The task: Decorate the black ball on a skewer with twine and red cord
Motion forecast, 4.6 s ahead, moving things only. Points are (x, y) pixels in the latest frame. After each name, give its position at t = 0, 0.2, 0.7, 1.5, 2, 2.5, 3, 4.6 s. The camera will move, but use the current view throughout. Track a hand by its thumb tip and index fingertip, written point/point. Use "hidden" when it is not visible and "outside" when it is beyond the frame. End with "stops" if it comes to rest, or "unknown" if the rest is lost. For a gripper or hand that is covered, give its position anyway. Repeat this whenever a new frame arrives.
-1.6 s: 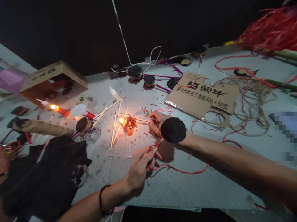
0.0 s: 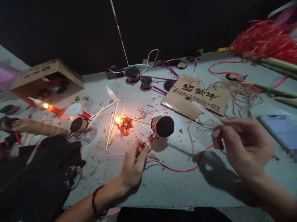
black twine-wrapped ball on a skewer: (162, 126) (162, 126) (164, 126) (166, 129) (166, 129) (165, 128) (166, 128) (172, 133)
red cord: (195, 168) (196, 165) (182, 170) (174, 169) (175, 169) (176, 170) (175, 169) (190, 167)
translucent glue stick: (205, 112) (194, 123) (171, 148) (169, 149) (169, 149) (169, 149) (169, 148) hidden
left hand: (147, 146)/(146, 154) (147, 145)/(148, 152) (144, 145)/(147, 152) (147, 146)/(146, 155) (147, 146)/(146, 156) (146, 145)/(145, 155) (146, 143)/(144, 153) (148, 148)/(146, 160)
right hand: (224, 127)/(223, 124) (214, 140)/(216, 137) (196, 154)/(191, 154) (192, 156)/(185, 157) (191, 156)/(185, 157) (191, 156)/(184, 157) (191, 156)/(184, 156) (163, 125)/(155, 120)

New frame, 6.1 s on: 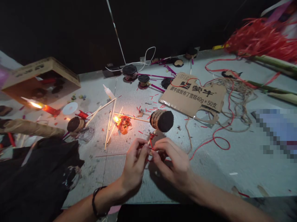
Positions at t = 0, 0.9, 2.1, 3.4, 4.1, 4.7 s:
red cord: (202, 146) (199, 143) (198, 137) stops
left hand: (149, 145)/(149, 149) (146, 142)/(147, 147) (148, 145)/(147, 151) (147, 143)/(150, 153) stops
right hand: (155, 153)/(153, 155) (159, 148)/(158, 148) (159, 145)/(158, 148) (159, 146)/(155, 148) (159, 145)/(156, 148) (157, 146)/(155, 151)

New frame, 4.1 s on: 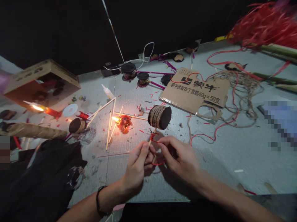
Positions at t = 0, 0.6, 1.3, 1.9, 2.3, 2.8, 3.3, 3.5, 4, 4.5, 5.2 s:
black twine-wrapped ball on a skewer: (159, 117) (162, 120) (161, 118) (162, 118) (162, 119) (160, 118) (157, 115) (155, 114) (168, 118) (155, 109) (157, 110)
red cord: (202, 134) (202, 135) (202, 136) (202, 135) (203, 136) (202, 136) (202, 136) (203, 136) (204, 140) stops
left hand: (148, 142)/(152, 155) (150, 147)/(152, 155) (150, 147)/(153, 154) (148, 146)/(153, 155) (148, 144)/(153, 155) (151, 146)/(150, 153) (148, 145)/(149, 151) (148, 145)/(149, 150) (150, 146)/(151, 146) (147, 138)/(147, 150) (148, 140)/(151, 148)

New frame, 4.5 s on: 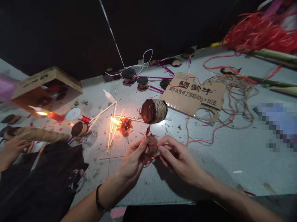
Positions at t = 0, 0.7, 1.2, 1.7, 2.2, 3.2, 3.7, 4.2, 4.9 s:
black twine-wrapped ball on a skewer: (154, 112) (156, 113) (157, 114) (154, 114) (154, 113) (160, 115) (163, 121) (161, 118) (160, 117)
left hand: (147, 140)/(147, 151) (148, 142)/(151, 149) (147, 143)/(151, 154) (144, 141)/(149, 157) (144, 141)/(147, 159) (146, 145)/(150, 154) (146, 145)/(150, 158) (148, 145)/(145, 152) (147, 145)/(149, 153)
right hand: (157, 146)/(158, 153) (160, 148)/(159, 153) (164, 145)/(163, 151) (161, 143)/(161, 149) (159, 142)/(160, 149) (159, 141)/(161, 149) (159, 143)/(159, 147) (159, 143)/(160, 149) (158, 144)/(158, 150)

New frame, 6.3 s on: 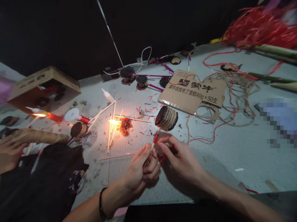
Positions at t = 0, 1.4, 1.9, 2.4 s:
black twine-wrapped ball on a skewer: (166, 118) (170, 121) (166, 120) (158, 115)
left hand: (149, 145)/(156, 156) (150, 149)/(156, 161) (151, 152)/(154, 160) (148, 147)/(150, 154)
right hand: (159, 143)/(157, 148) (155, 145)/(156, 150) (156, 147)/(158, 155) (158, 145)/(154, 143)

